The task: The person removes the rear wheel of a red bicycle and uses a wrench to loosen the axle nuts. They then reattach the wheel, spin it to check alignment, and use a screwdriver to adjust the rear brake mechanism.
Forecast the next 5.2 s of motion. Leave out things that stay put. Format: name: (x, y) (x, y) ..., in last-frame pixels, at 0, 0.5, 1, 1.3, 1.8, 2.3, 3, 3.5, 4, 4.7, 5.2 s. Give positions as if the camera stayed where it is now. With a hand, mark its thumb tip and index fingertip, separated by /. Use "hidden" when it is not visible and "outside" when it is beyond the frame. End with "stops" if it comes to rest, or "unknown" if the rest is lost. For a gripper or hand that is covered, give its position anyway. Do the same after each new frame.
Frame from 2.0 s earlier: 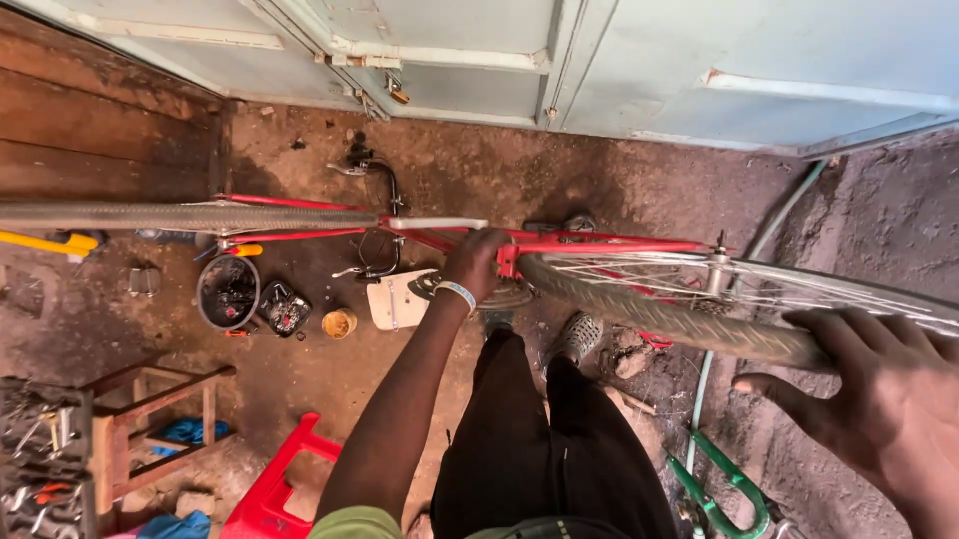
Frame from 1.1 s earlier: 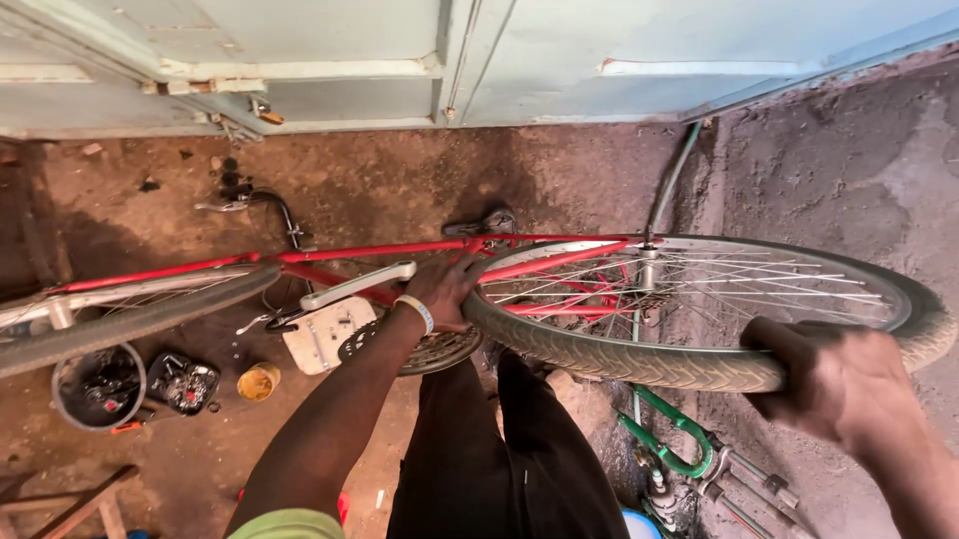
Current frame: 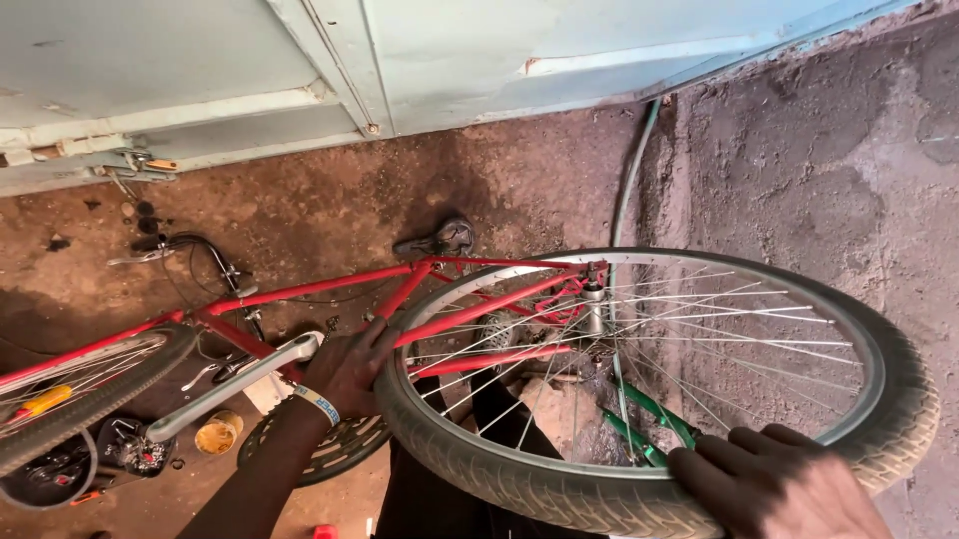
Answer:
red bicycle: (352, 296) (356, 292) (361, 295) (327, 316) (304, 325) (296, 320) (309, 294) (289, 332) (324, 351) (321, 362) (317, 371)
rear bicycle wheel with sprockets: (614, 344) (614, 338) (607, 337) (606, 321) (610, 303) (598, 308) (593, 302) (591, 301) (603, 299) (581, 250) (571, 250)
left hand: (391, 391)/(401, 329) (391, 391)/(400, 332) (398, 397)/(403, 339) (398, 379)/(410, 313) (404, 370)/(399, 292) (388, 374)/(402, 306) (390, 366)/(409, 322) (383, 357)/(401, 297) (393, 343)/(381, 308) (388, 342)/(379, 299) (372, 359)/(369, 315)
right hand: outside/(688, 472) (679, 505)/(685, 472) (722, 494)/(684, 466) (715, 430)/(706, 423) (754, 397)/(733, 399) (701, 422)/(698, 429) (666, 419)/(693, 418) (686, 384)/(682, 392) (659, 393)/(694, 361) (659, 304)/(640, 290) (638, 309)/(614, 308)

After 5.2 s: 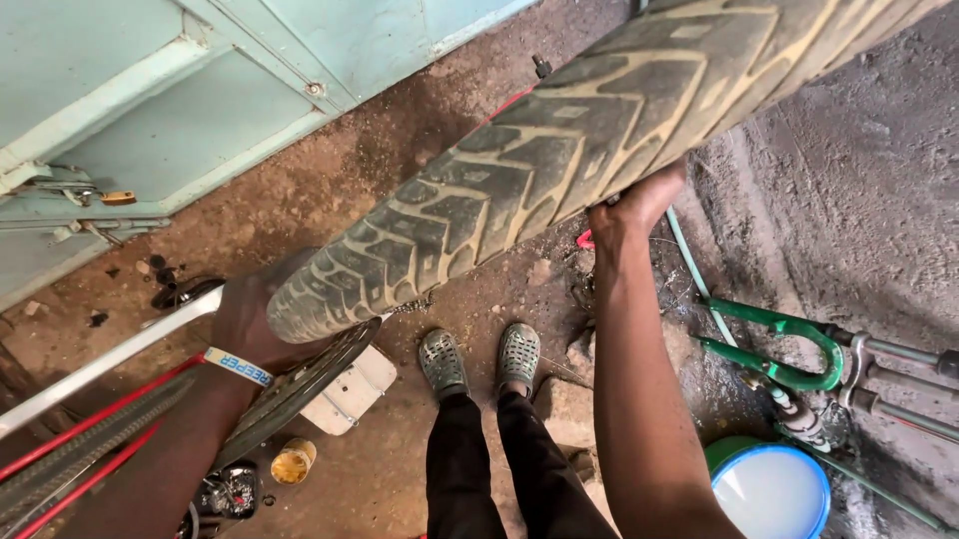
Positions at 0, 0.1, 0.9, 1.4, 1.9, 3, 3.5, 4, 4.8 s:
red bicycle: (270, 352) (264, 349) (305, 304) (311, 301) (279, 316) (286, 288) (286, 286) (274, 273) (272, 254)
rear bicycle wheel with sprockets: (577, 142) (572, 140) (602, 169) (601, 142) (575, 108) (623, 18) (559, 66) stops
left hand: (336, 323)/(321, 272) (337, 321)/(322, 270) (351, 310)/(328, 275) (334, 319)/(341, 253) (305, 319)/(311, 251) (285, 279)/(291, 233) (286, 272)/(287, 241) (266, 255)/(273, 215) (261, 244)/(266, 199)
right hand: (668, 155)/(637, 170) (670, 154)/(639, 168) (645, 130)/(625, 143) (687, 160)/(679, 161) outside/(110, 520) (191, 73)/(280, 43) outside/(500, 13) outside (583, 174)/(598, 133)

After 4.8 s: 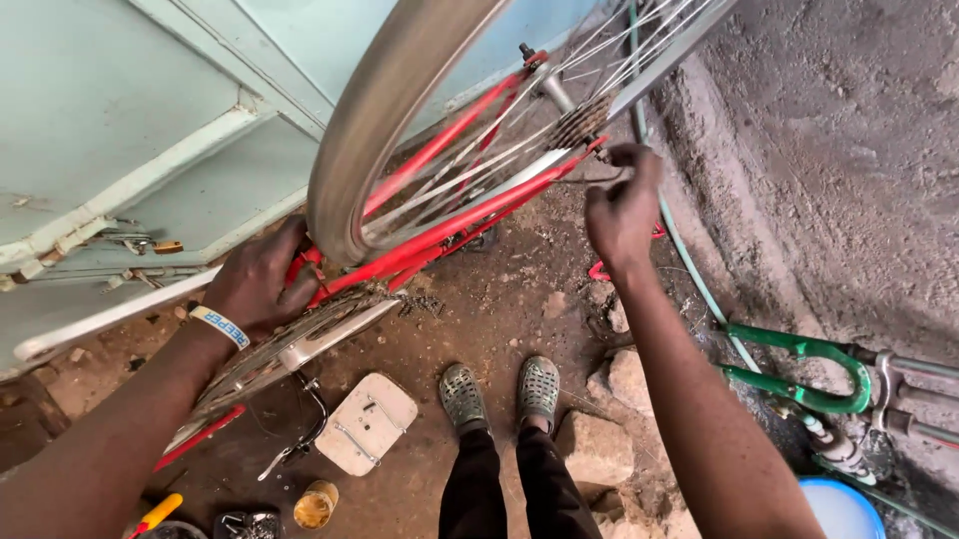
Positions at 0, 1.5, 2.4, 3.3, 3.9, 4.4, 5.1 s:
red bicycle: (318, 277) (317, 282) (322, 290) (334, 295) (338, 298) (339, 335) (339, 335)
left hand: (309, 268)/(313, 229) (317, 276)/(317, 245) (329, 294)/(325, 253) (330, 294)/(332, 264) (333, 302)/(338, 271) (342, 323)/(347, 256) (360, 299)/(388, 292)
right hand: (591, 197)/(602, 160) (623, 159)/(618, 149) (642, 197)/(628, 159) (631, 176)/(628, 174) (627, 182)/(629, 179) (627, 202)/(626, 199) (623, 203)/(623, 202)

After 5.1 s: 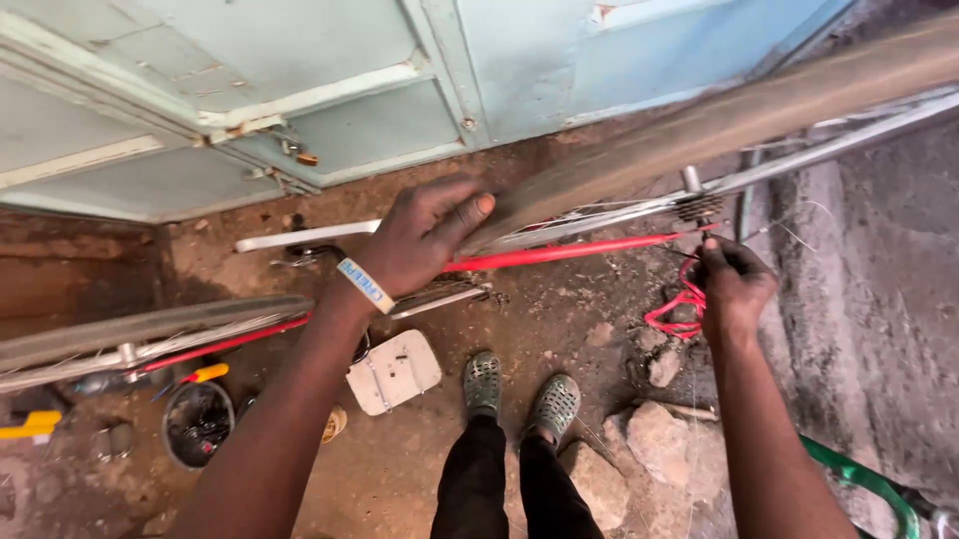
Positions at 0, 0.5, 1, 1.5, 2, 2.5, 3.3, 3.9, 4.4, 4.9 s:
rear bicycle wheel with sprockets: (692, 165) (675, 155) (666, 170) stops
silver derailleur with red pulleys: hidden hidden hidden hidden hidden hidden (258, 433) (267, 428) (140, 538) outside
left hand: (485, 196)/(501, 207) (476, 201)/(499, 183) (462, 455)/(456, 424) outside/(348, 521) outside outside (205, 526)/(213, 517) (187, 535)/(193, 527) outside/(141, 532) outside
right hand: (708, 240)/(708, 240) (705, 234)/(711, 235) (664, 327)/(651, 334) (414, 499)/(420, 488) outside outside (273, 440)/(295, 437) (277, 424)/(283, 422) (181, 523)/outside outside

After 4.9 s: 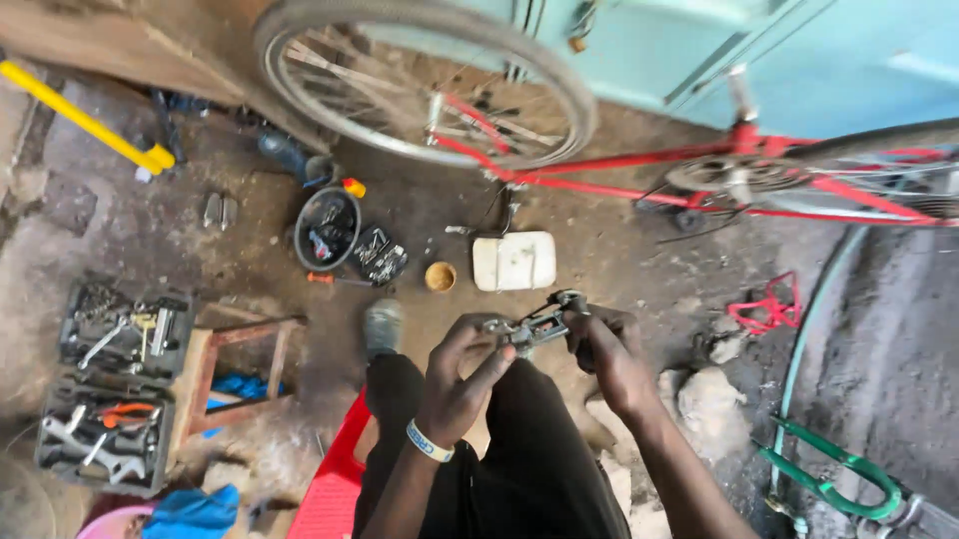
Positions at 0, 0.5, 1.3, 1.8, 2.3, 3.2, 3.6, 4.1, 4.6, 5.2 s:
silver derailleur with red pulleys: (539, 322) (698, 251) outside outside outside outside outside outside outside outside
left hand: (512, 346)/(512, 320) (612, 284)/(617, 275) outside outside outside outside outside outside outside outside
right hand: (563, 312)/(567, 348) (733, 310)/(724, 310) outside outside outside outside outside outside outside (934, 227)/(936, 219)

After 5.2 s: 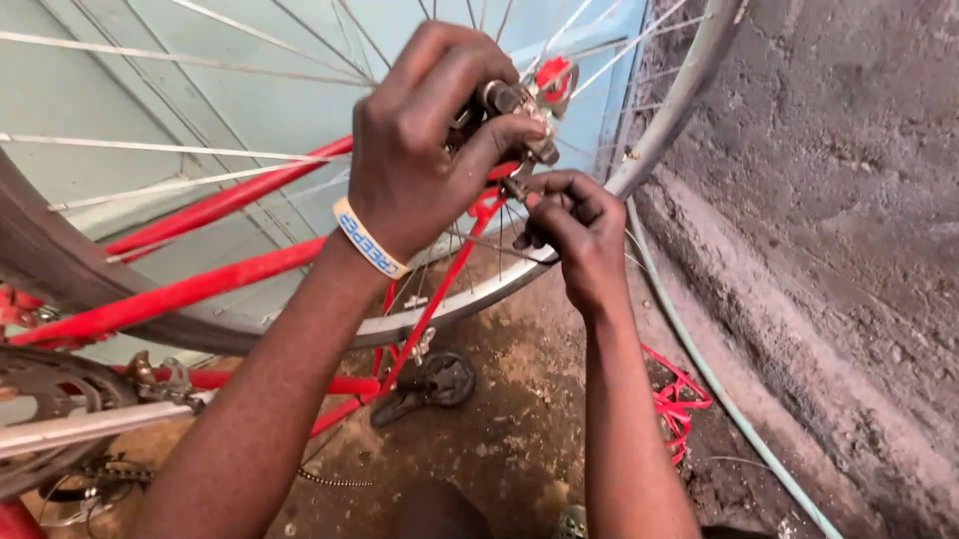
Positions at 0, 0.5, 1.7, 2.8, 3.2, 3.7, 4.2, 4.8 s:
silver derailleur with red pulleys: (524, 112) (516, 132) (534, 130) (527, 132) (527, 134) (534, 134) (530, 132) (510, 149)
left hand: (548, 107)/(507, 85) (540, 136)/(489, 115) (523, 139)/(501, 103) (512, 138)/(498, 94) (511, 138)/(497, 95) (517, 135)/(502, 100) (508, 136)/(499, 108) (451, 189)/(416, 154)
right hand: (533, 204)/(526, 192) (523, 201)/(523, 195) (526, 202)/(520, 199) (525, 201)/(519, 199) (525, 202)/(520, 197) (524, 202)/(521, 198) (529, 204)/(531, 197) (644, 208)/(639, 195)

